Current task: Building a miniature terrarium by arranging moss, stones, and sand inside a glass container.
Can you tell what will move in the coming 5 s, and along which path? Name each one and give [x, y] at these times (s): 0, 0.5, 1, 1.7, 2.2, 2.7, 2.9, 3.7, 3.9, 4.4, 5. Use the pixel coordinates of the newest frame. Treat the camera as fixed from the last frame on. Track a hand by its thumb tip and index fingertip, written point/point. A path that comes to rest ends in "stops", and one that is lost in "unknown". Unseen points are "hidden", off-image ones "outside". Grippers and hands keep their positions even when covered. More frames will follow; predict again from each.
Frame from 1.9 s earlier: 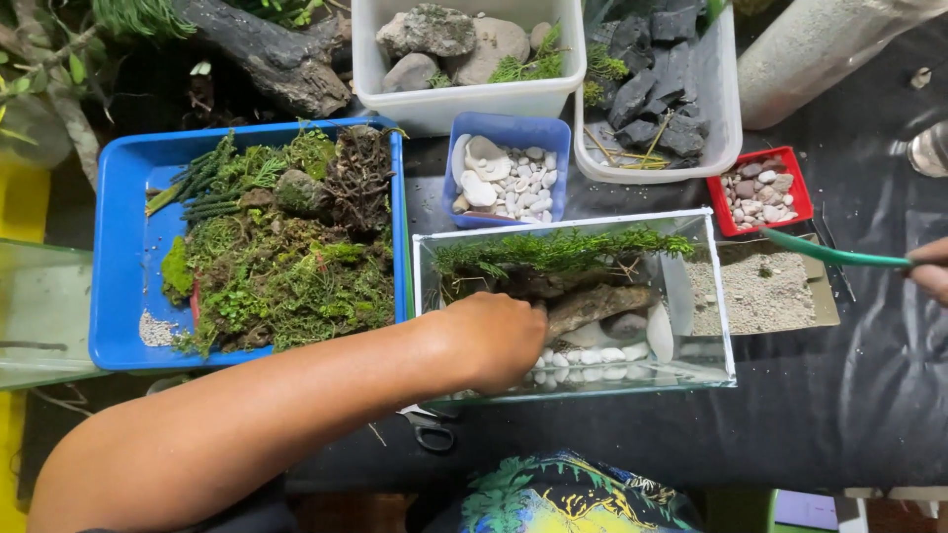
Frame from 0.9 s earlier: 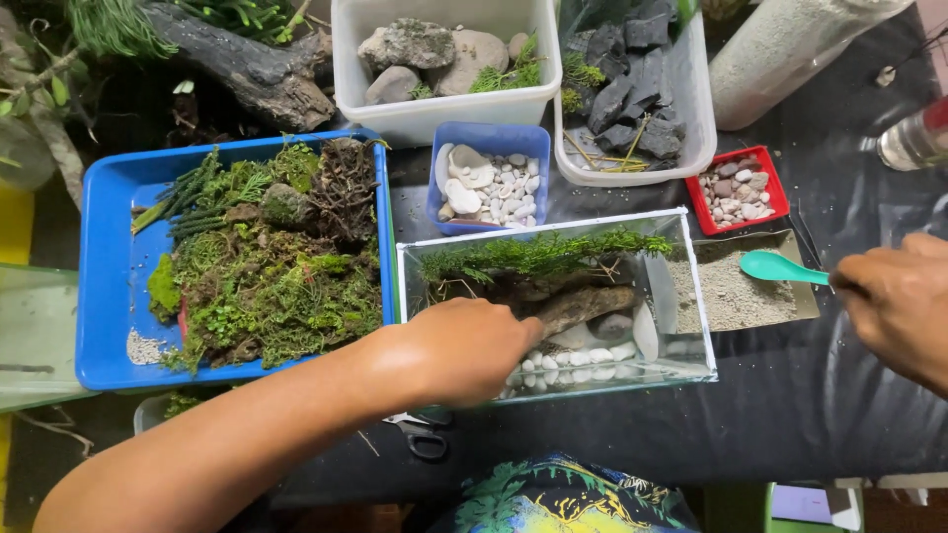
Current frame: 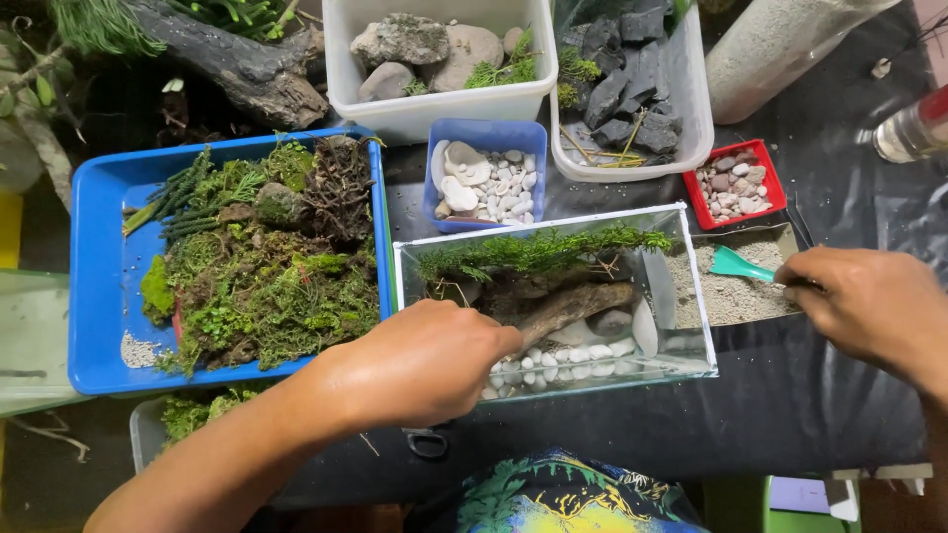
green plastic spoon: [748, 268] [759, 269] [824, 264] [620, 301] [596, 283] [599, 281] [585, 278] [811, 253] [787, 272] [752, 267] [741, 273]
left hand: [457, 357]/[481, 370] [502, 346]/[532, 333] [492, 315]/[524, 314] [513, 284]/[518, 291] [516, 286]/[519, 291] [512, 292]/[523, 293] [517, 296]/[522, 299] [502, 342]/[527, 335] [507, 345]/[529, 345] [536, 341]/[556, 360] [538, 340]/[542, 359]
right hand: [786, 291]/[782, 285] [804, 294]/[796, 287] [885, 315]/[875, 291] [741, 337]/[716, 341] [673, 298]/[661, 309] [680, 295]/[665, 308] [648, 294]/[649, 308] [892, 277]/[886, 267] [840, 287]/[840, 288] [830, 286]/[830, 295] [794, 292]/[788, 288]

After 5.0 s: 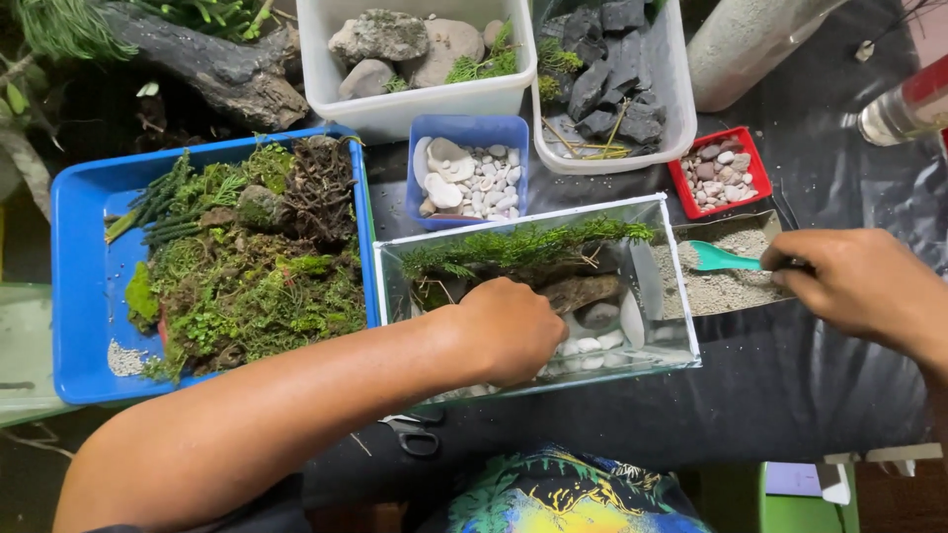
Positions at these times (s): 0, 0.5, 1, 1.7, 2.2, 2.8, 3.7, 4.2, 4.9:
green plastic spoon: [726, 261] [757, 263] [747, 264] [808, 244] [606, 304] [578, 271] [548, 246] [558, 314] [560, 316]
left hand: [523, 334]/[528, 353] [489, 337]/[509, 346] [483, 340]/[508, 341] [480, 338]/[497, 335] [544, 303]/[560, 264] [580, 280]/[566, 313] [543, 213]/[538, 188] [498, 284]/[492, 303] [509, 313]/[501, 318]
right hand: [779, 278]/[773, 274] [796, 279]/[785, 259] [785, 281]/[777, 259] [878, 268]/[854, 230] [670, 293]/[642, 278] [619, 255]/[594, 179] [562, 282]/[596, 324] [590, 324]/[647, 328] [707, 292]/[695, 277]

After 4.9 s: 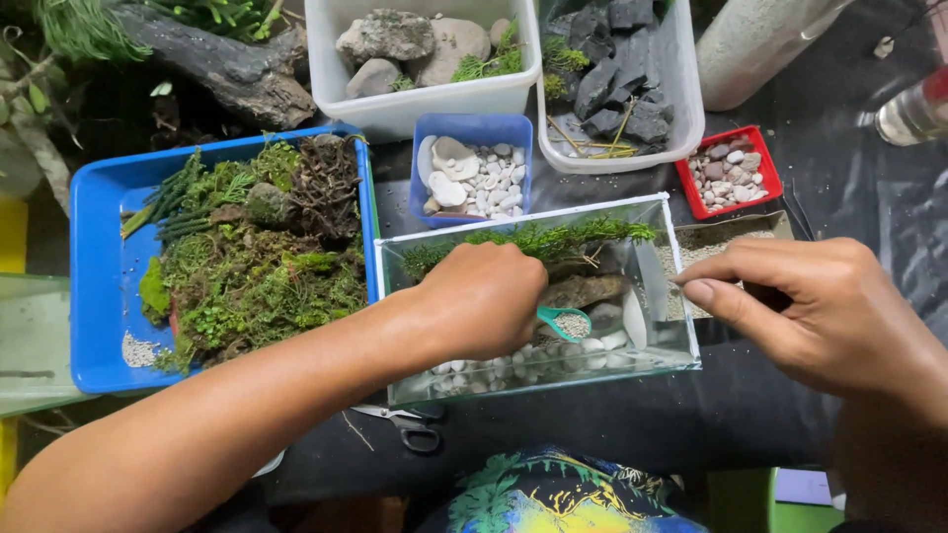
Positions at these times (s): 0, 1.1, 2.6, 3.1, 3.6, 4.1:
green plastic spoon: [554, 317] hidden [682, 241] [678, 253] [682, 236] [688, 236]
left hand: [504, 313]/[495, 317] [533, 336]/[545, 345] [757, 205]/[751, 208] [731, 208]/[744, 217] [698, 185]/[702, 198] [688, 204]/[688, 210]
right hand: [699, 295]/[687, 279] [729, 270]/[718, 258] [794, 188]/[793, 192] [788, 193]/[788, 199] [767, 200]/[767, 204] [761, 205]/[760, 203]

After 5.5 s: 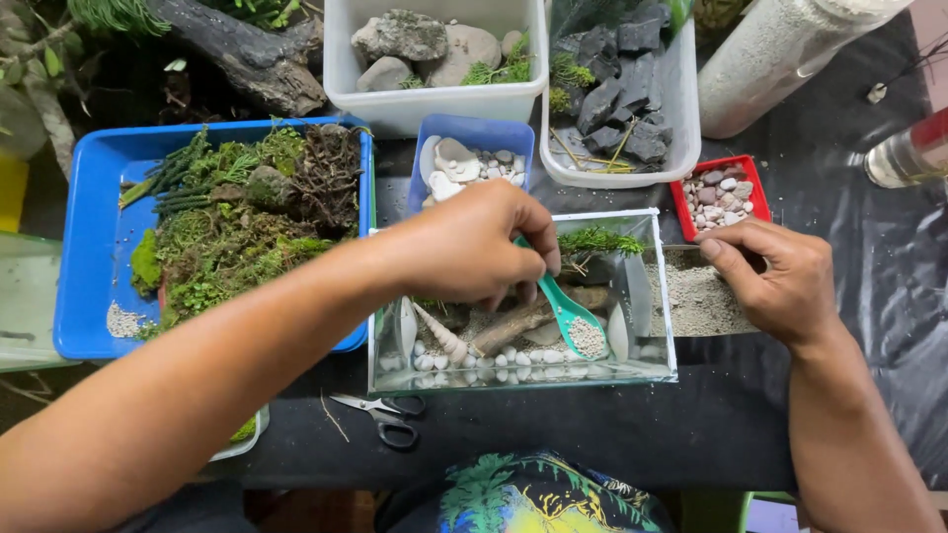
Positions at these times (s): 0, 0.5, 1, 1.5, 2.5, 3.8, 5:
green plastic spoon: [560, 302] [575, 317] [593, 309] [630, 297] [725, 267] [702, 252] [700, 270]
left hand: [533, 267]/[544, 282] [555, 294]/[561, 313] [564, 300]/[562, 309] [563, 321]/[591, 322] [723, 208]/[736, 206] [517, 270]/[534, 217] [486, 311]/[494, 259]
right hand: [706, 242]/[703, 240] [704, 242]/[702, 242] [700, 246]/[699, 242] [699, 249]/[697, 245] [758, 241]/[748, 227] [710, 255]/[704, 234] [725, 264]/[714, 256]

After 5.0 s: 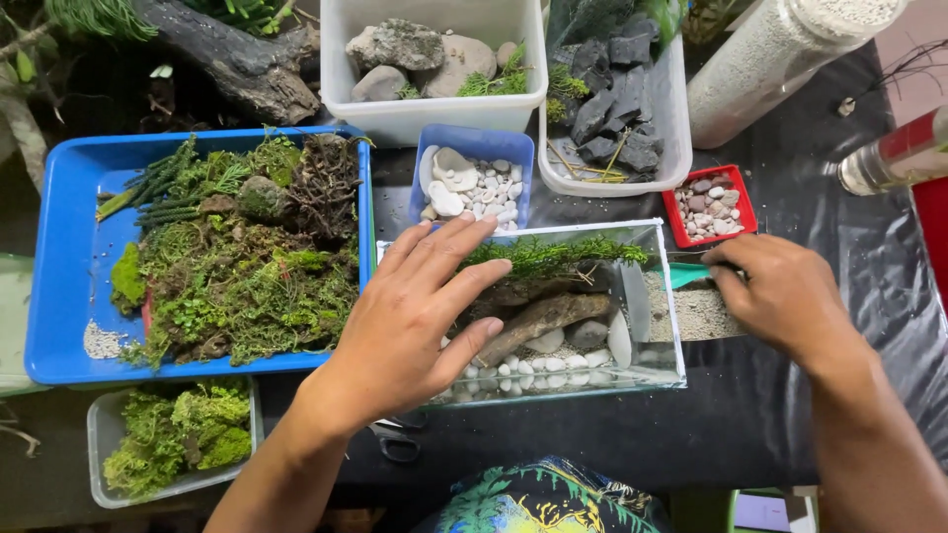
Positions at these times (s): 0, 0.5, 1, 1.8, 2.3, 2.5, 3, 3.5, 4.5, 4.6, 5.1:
green plastic spoon: [693, 274] [705, 280] [771, 287] [630, 341] [654, 326] [764, 289] [706, 279] [689, 280] [675, 345] [663, 347] [625, 343]
right hand: [717, 268]/[705, 261] [706, 296]/[705, 276] [783, 302]/[775, 276] [690, 346]/[691, 359] [678, 340]/[673, 314] [794, 312]/[777, 276] [721, 289]/[725, 275] [706, 284]/[704, 273] [712, 364]/[696, 333] [706, 361]/[693, 342] [675, 355]/[688, 361]

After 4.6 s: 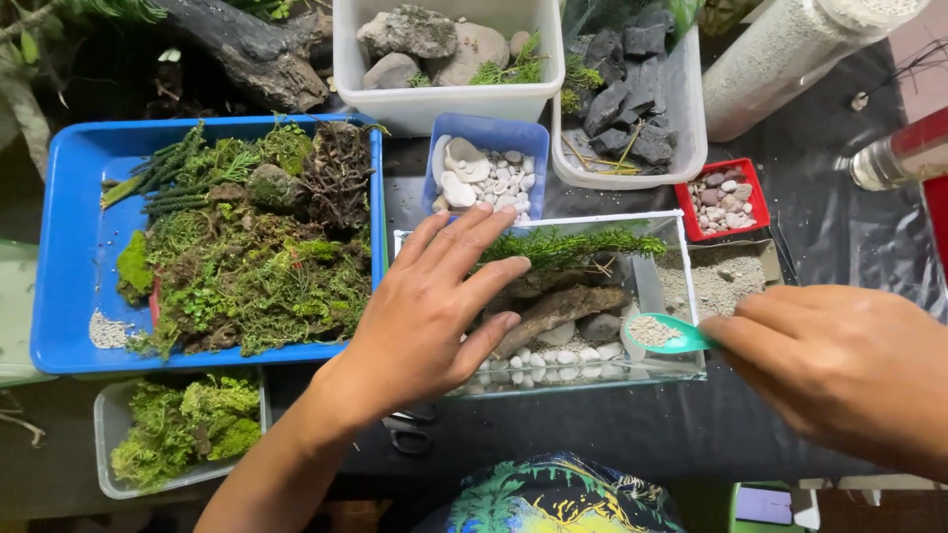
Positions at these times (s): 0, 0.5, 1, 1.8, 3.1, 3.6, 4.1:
green plastic spoon: [683, 338] [642, 334] [619, 338] [584, 347] [572, 344] [590, 340] [602, 339]
right hand: [727, 352]/[713, 333] [694, 346]/[706, 352] [664, 347]/[682, 354] [632, 326]/[633, 342] [617, 327]/[612, 337] [633, 322]/[626, 333] [651, 321]/[647, 332]

